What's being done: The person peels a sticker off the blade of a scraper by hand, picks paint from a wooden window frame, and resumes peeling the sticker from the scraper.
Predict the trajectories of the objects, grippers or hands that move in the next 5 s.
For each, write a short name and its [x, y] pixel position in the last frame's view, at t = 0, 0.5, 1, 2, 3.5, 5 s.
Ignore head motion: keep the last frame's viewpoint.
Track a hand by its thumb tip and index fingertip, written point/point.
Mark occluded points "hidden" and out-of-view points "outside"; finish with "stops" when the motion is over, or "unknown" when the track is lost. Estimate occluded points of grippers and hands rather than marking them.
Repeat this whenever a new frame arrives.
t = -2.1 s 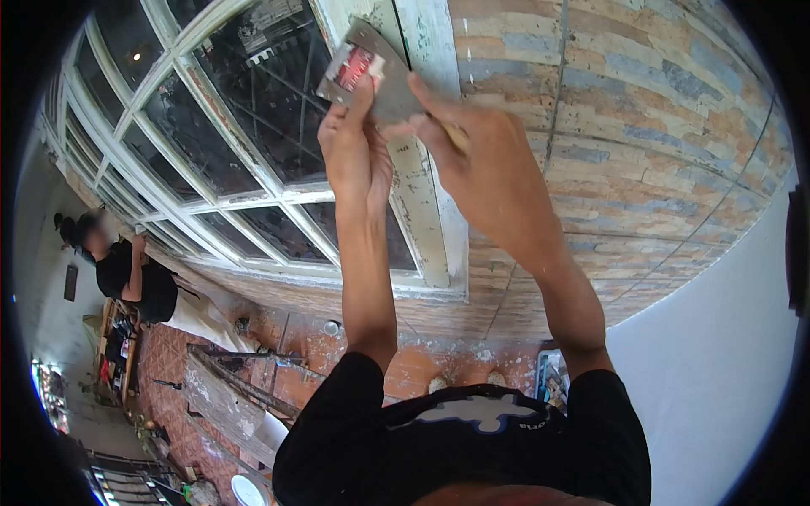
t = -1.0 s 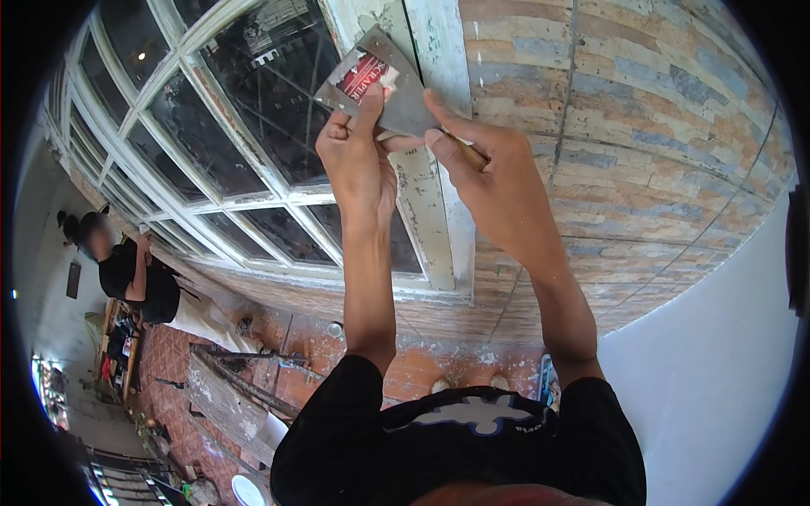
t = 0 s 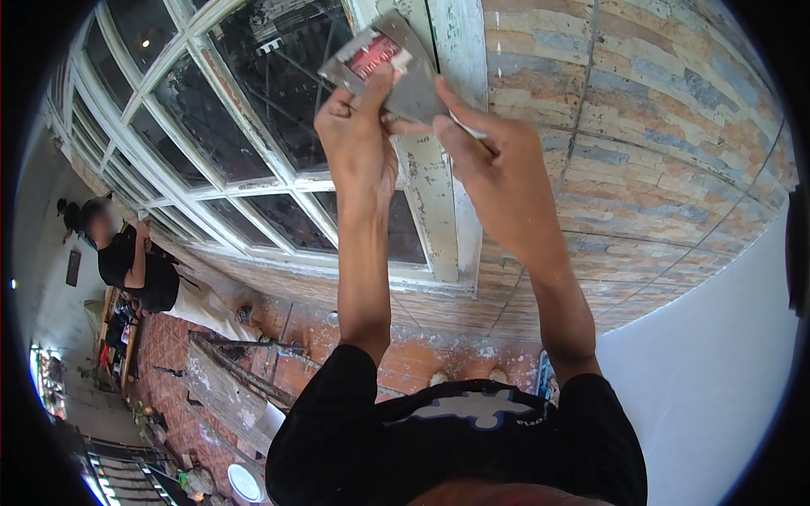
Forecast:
metal scraper with wooden handle and red label: [413, 91] [415, 85] [412, 77] [409, 71] [398, 77] [479, 322]
left hand: [381, 67]/[393, 64] [382, 60]/[393, 55] [373, 56]/[384, 47] [371, 50]/[384, 47] [367, 59]/[377, 53] [264, 452]/[389, 495]
right hand: [437, 126]/[437, 84] [445, 122]/[442, 82] [434, 103]/[434, 61] [440, 94]/[436, 57] [426, 101]/[427, 61] [478, 347]/[478, 349]

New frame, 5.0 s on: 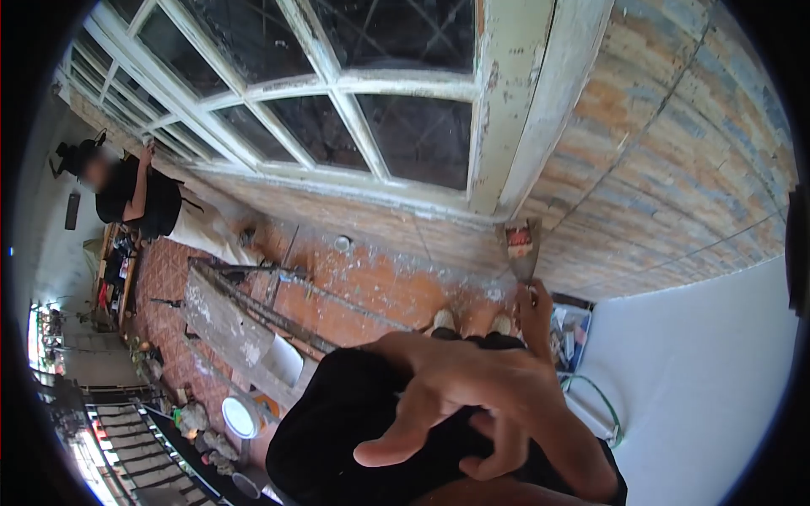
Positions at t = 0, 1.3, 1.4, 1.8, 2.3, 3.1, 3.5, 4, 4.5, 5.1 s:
metal scraper with wooden handle and red label: [523, 261] [577, 232] [581, 208] [594, 22] [601, 2] [594, 8] [588, 3] outside stops
left hand: [325, 438]/[577, 481] [516, 256]/[583, 273] [509, 184]/[537, 182] [548, 21]/[552, 13] outside outside outside outside outside outside
right hand: [520, 288]/[518, 290] [563, 260]/[561, 261] [568, 234]/[566, 238] [580, 57]/[577, 49] [589, 21]/[584, 10] [576, 24]/[575, 18] [564, 16]/[564, 13] [568, 6]/[569, 9] [564, 12]/[563, 15] [568, 5]/[571, 7]

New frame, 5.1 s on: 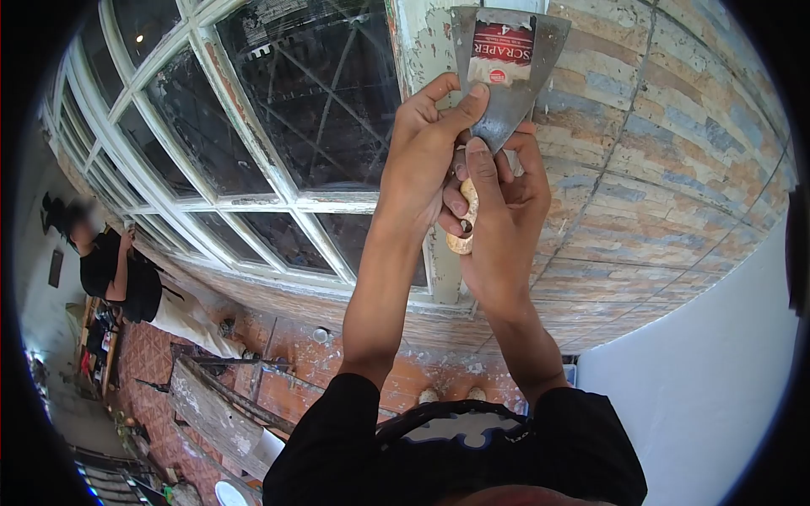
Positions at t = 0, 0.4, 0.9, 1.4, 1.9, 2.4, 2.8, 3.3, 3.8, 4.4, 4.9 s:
metal scraper with wooden handle and red label: [499, 114] [495, 122] [505, 124] [528, 113] [560, 79] [580, 64] [530, 46] [564, 78] [570, 79] [558, 70] [550, 75]
left hand: [481, 86]/[491, 98] [479, 86]/[484, 101] [490, 90]/[493, 102] [512, 87]/[523, 95] [524, 43]/[540, 39] [521, 20]/[539, 19] [484, 13]/[504, 6] [517, 29]/[539, 29] [519, 26]/[542, 30] [511, 20]/[532, 20] [501, 24]/[523, 25]
right hand: [475, 144]/[479, 141] [470, 151]/[474, 146] [482, 154]/[488, 152] [515, 144]/[514, 134] [569, 118]/[559, 83] [637, 118]/[615, 87] [778, 276]/[761, 158] [741, 251]/[714, 158] [740, 287]/[735, 196] [750, 314]/[748, 197] [750, 355]/[764, 252]

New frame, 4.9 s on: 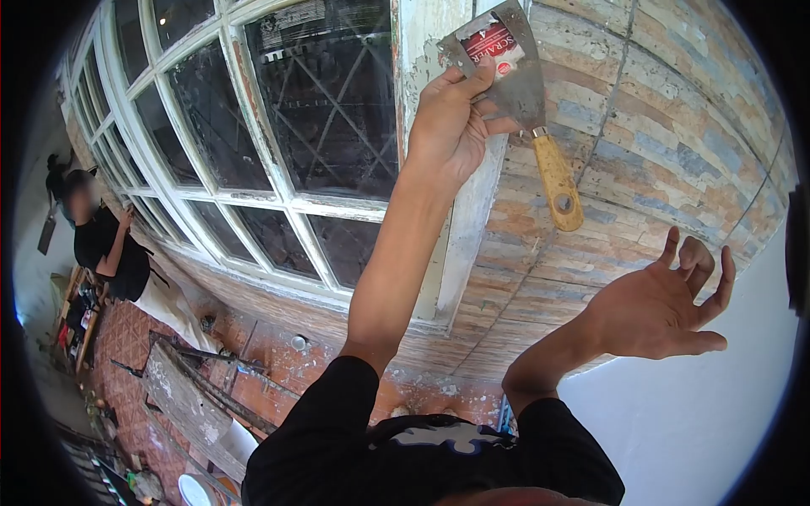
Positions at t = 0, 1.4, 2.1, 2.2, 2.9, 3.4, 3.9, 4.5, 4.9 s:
metal scraper with wooden handle and red label: [523, 101] [522, 96] [519, 102] [513, 98] [457, 153] [475, 157] [484, 135] [458, 156] [462, 149]
left hand: [483, 56]/[504, 58] [474, 52]/[500, 54] [484, 59]/[500, 62] [486, 63]/[499, 65] [447, 108]/[455, 114] [441, 125]/[464, 119] [463, 100]/[481, 92] [452, 109]/[464, 115] [452, 102]/[464, 112]
right hand: [716, 355]/[725, 255] [706, 393]/[737, 232] [688, 317]/[683, 176] [663, 235]/[624, 126] [587, 241]/[582, 202] [486, 222]/[500, 190] [494, 199]/[504, 172] [477, 243]/[486, 225] [546, 299]/[543, 271]

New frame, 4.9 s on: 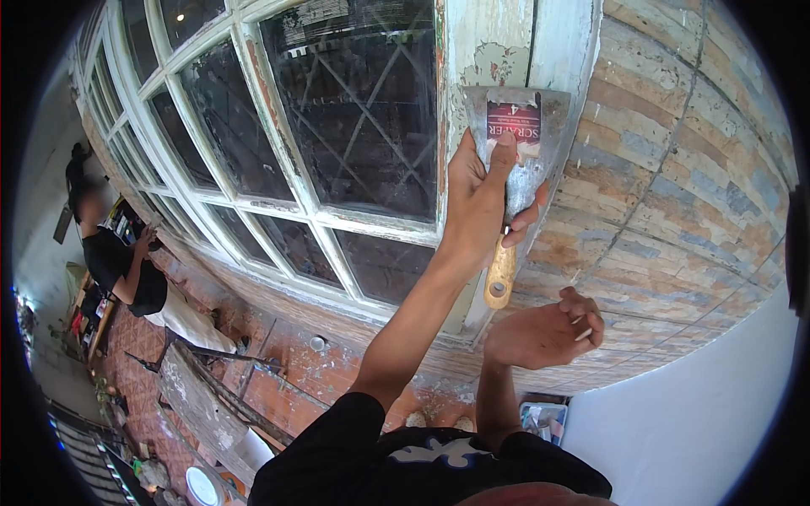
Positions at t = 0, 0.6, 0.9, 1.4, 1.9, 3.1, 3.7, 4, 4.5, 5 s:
metal scraper with wooden handle and red label: [519, 183] [521, 184] [512, 188] [513, 186] [514, 189] [506, 192] [508, 195] [506, 196] [501, 187] [507, 192]
right hand: [588, 347]/[588, 317] [605, 337]/[602, 299] [589, 352]/[588, 315] [571, 311]/[569, 272] [548, 357]/[552, 318] [573, 374]/[575, 318] [563, 379]/[568, 336] [558, 381]/[571, 324] [540, 364]/[544, 307] [547, 383]/[555, 340]

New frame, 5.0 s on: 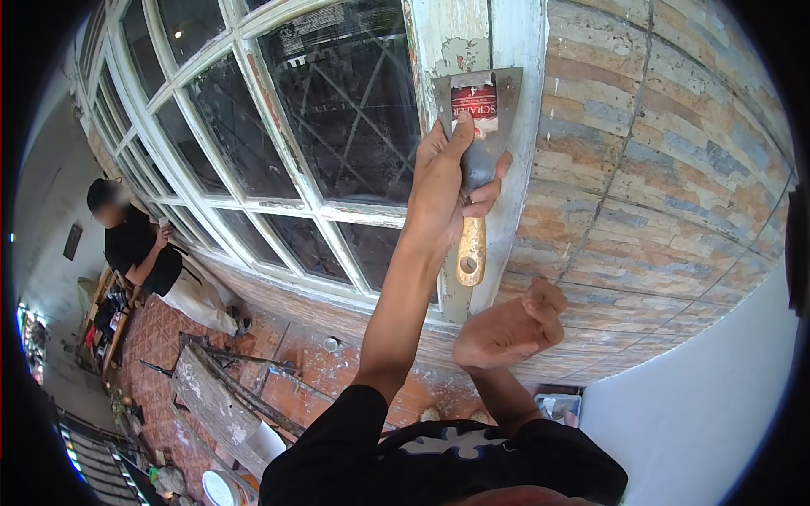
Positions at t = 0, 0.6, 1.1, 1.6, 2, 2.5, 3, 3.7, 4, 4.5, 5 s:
metal scraper with wooden handle and red label: [477, 164] [467, 166] [462, 170] [469, 166] [472, 151] [478, 169] [482, 163] [483, 153] [478, 167] [469, 161] [459, 149]
right hand: [533, 342]/[537, 300] [492, 332]/[519, 253] [482, 351]/[514, 285] [480, 297]/[499, 257] [503, 344]/[518, 291] [522, 330]/[524, 287] [511, 330]/[527, 283] [530, 298]/[541, 249] [507, 351]/[520, 302] [511, 355]/[522, 301] [468, 246]/[490, 205]

